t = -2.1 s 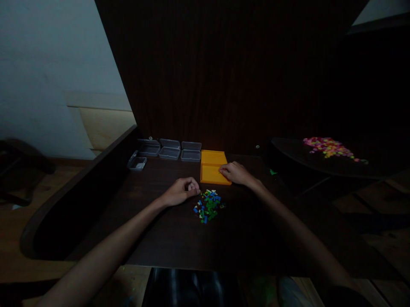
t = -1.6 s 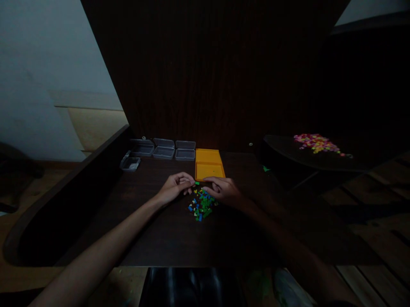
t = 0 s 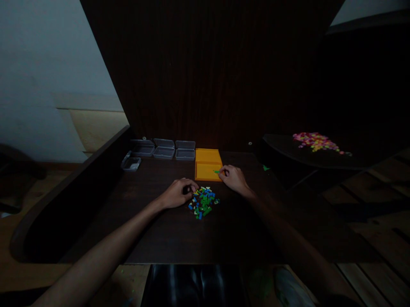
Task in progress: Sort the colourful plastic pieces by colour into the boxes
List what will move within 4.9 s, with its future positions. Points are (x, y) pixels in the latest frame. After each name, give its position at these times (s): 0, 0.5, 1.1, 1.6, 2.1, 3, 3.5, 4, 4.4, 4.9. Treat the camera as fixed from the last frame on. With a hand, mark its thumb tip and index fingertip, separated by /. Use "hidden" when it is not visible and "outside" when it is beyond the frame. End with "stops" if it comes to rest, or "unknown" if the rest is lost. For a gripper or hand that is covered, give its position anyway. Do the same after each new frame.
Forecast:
left hand: (192, 194)/(199, 191) (195, 192)/(199, 195) (196, 194)/(199, 195) (196, 193)/(199, 196) (195, 187)/(197, 189) (194, 184)/(195, 185) (195, 184)/(196, 185) (196, 184)/(197, 181) (197, 186)/(197, 177) (196, 186)/(197, 173)
right hand: (221, 174)/(220, 174) (214, 179)/(212, 178) (204, 191)/(203, 192) (205, 188)/(204, 189) (215, 170)/(218, 172) (210, 170)/(206, 170) (210, 171)/(206, 171) (203, 185)/(200, 184) (201, 187)/(198, 187) (204, 183)/(202, 185)

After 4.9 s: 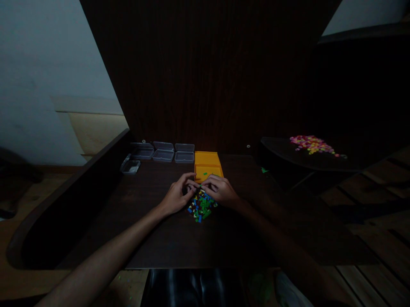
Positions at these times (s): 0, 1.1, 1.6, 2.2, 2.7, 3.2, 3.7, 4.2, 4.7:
green plastic piece: (199, 186) (217, 172) stops
left hand: (196, 189)/(196, 176) (193, 193)/(201, 184) (188, 197)/(204, 196) (189, 195)/(200, 196) (192, 195)/(200, 197) (199, 200)/(204, 200) (199, 200)/(203, 202) (199, 194)/(200, 197) (198, 188)/(197, 192)
right hand: (203, 186)/(202, 187) (220, 171)/(218, 172) (209, 193)/(205, 194) (205, 200)/(202, 199) (205, 201)/(202, 201) (205, 201)/(203, 202) (206, 194)/(206, 195) (207, 194)/(207, 195) (208, 196)/(206, 197)

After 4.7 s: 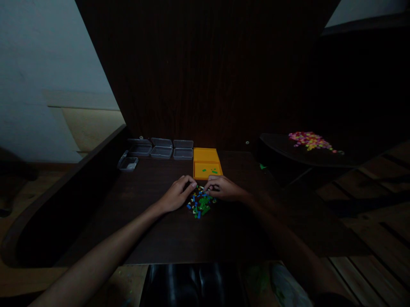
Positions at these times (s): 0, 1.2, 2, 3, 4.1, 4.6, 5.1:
green plastic piece: hidden (206, 181) (208, 165) hidden hidden hidden hidden
green plastic piece: hidden hidden hidden (197, 183) (209, 167) stops
left hand: (197, 184)/(196, 188) (196, 181)/(194, 183) (194, 183)/(192, 182) (196, 187)/(195, 180) (195, 184)/(196, 177) (194, 185)/(196, 178) (197, 190)/(200, 187)
right hand: (207, 192)/(205, 193) (207, 184)/(208, 184) (211, 168)/(207, 166) (199, 185)/(196, 184) (209, 170)/(208, 171) (213, 166)/(211, 165) (214, 168)/(210, 168)

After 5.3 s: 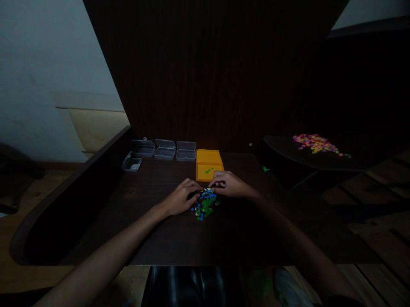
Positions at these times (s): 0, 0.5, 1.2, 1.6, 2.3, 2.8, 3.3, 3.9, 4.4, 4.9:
green plastic piece: hidden hidden hidden hidden (212, 189) (215, 185) (207, 170) (200, 168) stops
left hand: (200, 196)/(206, 192) (203, 200)/(208, 197) (203, 203)/(206, 201) (202, 203)/(207, 201) (202, 202)/(208, 199) (203, 199)/(208, 195) (201, 195)/(205, 191) (200, 196)/(206, 191) (200, 196)/(205, 193) (201, 200)/(204, 199)
right hand: (212, 189)/(209, 189) (212, 197)/(209, 196) (213, 199)/(210, 199) (213, 199)/(209, 198) (211, 192)/(211, 192) (214, 185)/(216, 185) (209, 171)/(206, 171) (204, 169)/(201, 171) (214, 189)/(213, 189) (216, 200)/(214, 199)

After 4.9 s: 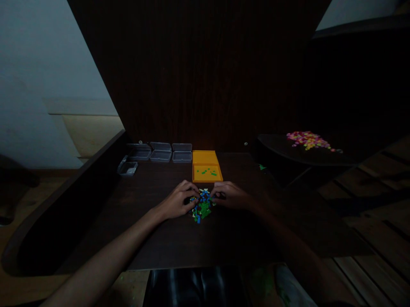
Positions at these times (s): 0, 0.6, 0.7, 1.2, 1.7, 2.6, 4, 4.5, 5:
green plastic piece: hidden hidden hidden hidden (213, 193) (209, 171) (209, 174) stops
left hand: (198, 201)/(202, 200) (198, 200)/(203, 199) (200, 202)/(205, 200) (201, 206)/(206, 201) (201, 208)/(206, 202) (201, 207)/(205, 205) (200, 219)/(209, 207) stops
right hand: (213, 201)/(211, 199) (214, 200)/(214, 200) (214, 200)/(214, 200) (214, 201)/(214, 200) (214, 194)/(214, 194) (211, 175)/(209, 174) (212, 203)/(209, 202) (211, 204)/(210, 203) (211, 195)/(212, 195)

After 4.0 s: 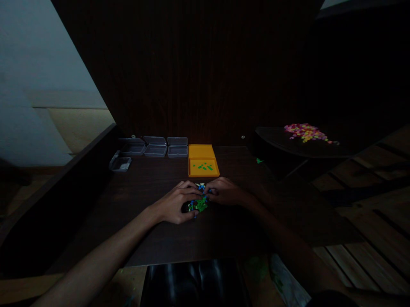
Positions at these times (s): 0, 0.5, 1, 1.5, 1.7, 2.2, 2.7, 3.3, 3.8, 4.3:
green plastic piece: hidden hidden (207, 187) (207, 185) (207, 179) (196, 168) (196, 166) hidden hidden hidden
green plastic piece: hidden hidden hidden hidden hidden hidden (189, 179) (188, 179) (189, 178) (203, 167)
left hand: (196, 214)/(205, 202) (196, 214)/(206, 201) (198, 213)/(205, 201) (197, 198)/(203, 193) (194, 191)/(198, 190) (192, 185)/(194, 184) (190, 181)/(191, 178) (190, 181)/(186, 174) (189, 182)/(187, 171) (189, 185)/(192, 175)
right hand: (208, 198)/(206, 197) (208, 198)/(206, 198) (207, 190)/(208, 189) (208, 187)/(209, 187) (207, 180)/(208, 181) (199, 169)/(197, 170) (200, 170)/(195, 169) (191, 181)/(190, 179) (192, 180)/(191, 179) (204, 170)/(204, 172)

